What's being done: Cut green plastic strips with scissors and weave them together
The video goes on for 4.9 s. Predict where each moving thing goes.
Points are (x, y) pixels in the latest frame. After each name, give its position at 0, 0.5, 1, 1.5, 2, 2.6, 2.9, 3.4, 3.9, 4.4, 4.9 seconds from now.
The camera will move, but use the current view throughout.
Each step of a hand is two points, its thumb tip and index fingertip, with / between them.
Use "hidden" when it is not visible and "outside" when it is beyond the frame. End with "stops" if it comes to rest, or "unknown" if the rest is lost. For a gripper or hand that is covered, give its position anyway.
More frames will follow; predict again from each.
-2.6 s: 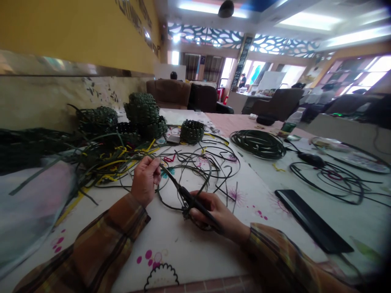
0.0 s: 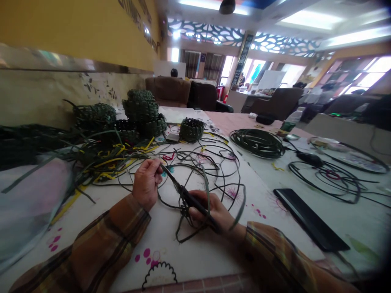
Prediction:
thin green plastic strip: (205, 224) (206, 228) (202, 249) (202, 255) (202, 258) (203, 262) (203, 263) (202, 263) (204, 261) (203, 263) (204, 265)
right hand: (186, 212)/(186, 203) (187, 212)/(189, 210) (187, 211)/(185, 203) (187, 212)/(189, 209) (189, 212)/(187, 201) (186, 212)/(185, 204) (187, 211)/(187, 204) (185, 214)/(193, 215) (186, 214)/(186, 205) (186, 217)/(188, 210) (187, 216)/(190, 209)

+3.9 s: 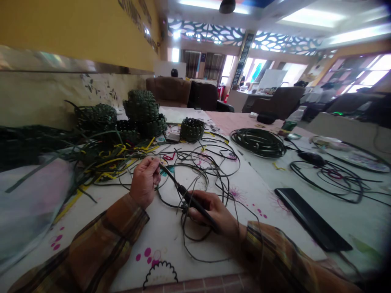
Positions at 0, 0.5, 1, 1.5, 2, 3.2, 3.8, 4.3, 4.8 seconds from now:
black-handled scissors: (187, 195) (187, 197) (186, 195) (193, 191) (194, 188) (195, 188) (190, 193) stops
long green plastic strip: (159, 189) (158, 189) (159, 190) (169, 203) (173, 204) (177, 204) (161, 197) (160, 193) (160, 192)
left hand: (163, 157)/(156, 167) (161, 158)/(153, 169) (166, 160)/(158, 173) (183, 177)/(179, 183) (188, 180)/(189, 181) (188, 183)/(182, 191) (169, 162)/(167, 164) (169, 163)/(164, 163) unknown
right hand: (186, 214)/(186, 205) (187, 216)/(189, 209) (187, 215)/(190, 209) (188, 204)/(188, 195) (195, 198)/(192, 197) (195, 196)/(190, 195) (193, 202)/(192, 203) (190, 205)/(190, 204) (189, 206)/(189, 203)

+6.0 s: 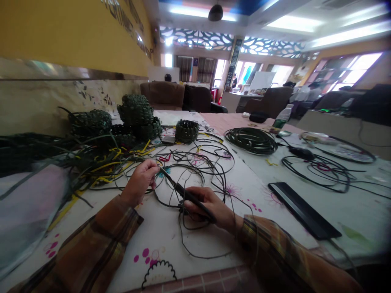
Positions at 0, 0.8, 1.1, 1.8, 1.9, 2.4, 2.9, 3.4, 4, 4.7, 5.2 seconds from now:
long green plastic strip: (155, 191) (155, 192) (155, 192) (160, 199) (159, 199) (160, 200) (161, 201) (160, 201) (159, 201) (161, 201) (163, 201)
left hand: (162, 167)/(156, 170) (161, 169)/(156, 172) (163, 169)/(158, 173) (170, 175)/(166, 177) (172, 177)/(167, 178) (171, 177)/(167, 179) (170, 175)/(166, 177) (168, 175)/(165, 176) (165, 173)/(162, 175) (168, 169)/(167, 172) (171, 170)/(166, 171)
right hand: (183, 204)/(186, 203) (182, 206)/(188, 209) (183, 207)/(184, 206) (182, 204)/(184, 202) (183, 203)/(184, 202) (182, 204)/(186, 205) (183, 204)/(183, 202) (180, 206)/(178, 200) (181, 209)/(183, 202) (186, 199)/(189, 200) (189, 202)/(189, 204)

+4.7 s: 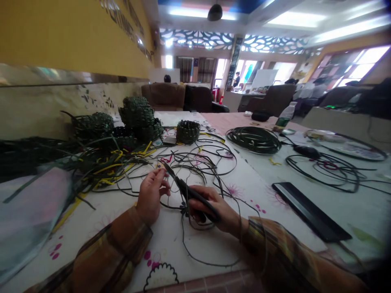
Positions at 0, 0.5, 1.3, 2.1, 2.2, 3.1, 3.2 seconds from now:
long green plastic strip: (162, 203) (163, 203) (162, 202) (162, 203) (163, 203) (151, 183) (151, 181)
thin green plastic strip: (206, 264) (206, 262) (208, 262) (208, 266) (208, 266) (215, 245) (211, 234)
left hand: (169, 171)/(168, 173) (171, 171)/(166, 172) (171, 173)/(163, 172) (172, 174)/(166, 173) (172, 174)/(166, 173) (126, 154)/(126, 153) (120, 153)/(121, 152)
right hand: (187, 200)/(190, 202) (189, 203)/(190, 205) (192, 203)/(194, 208) (193, 204)/(197, 213) (193, 203)/(198, 211) (193, 211)/(188, 200) (196, 205)/(190, 194)

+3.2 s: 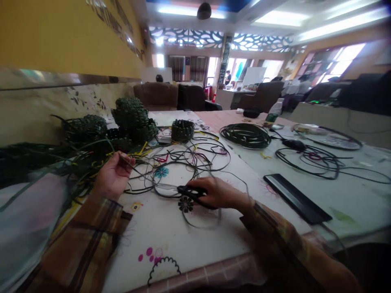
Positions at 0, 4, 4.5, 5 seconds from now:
black-handled scissors: (186, 190) (198, 170) stops
thin green plastic strip: (209, 226) hidden (290, 168) (290, 168)
left hand: (116, 155)/(118, 154) (245, 160)/(244, 159) (262, 173)/(250, 166) (260, 191)/(253, 187)

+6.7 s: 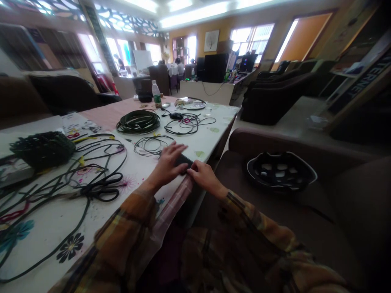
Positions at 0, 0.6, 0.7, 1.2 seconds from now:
left hand: (186, 166)/(190, 148) (184, 173)/(188, 156) (185, 173)/(187, 155) (187, 173)/(194, 163)

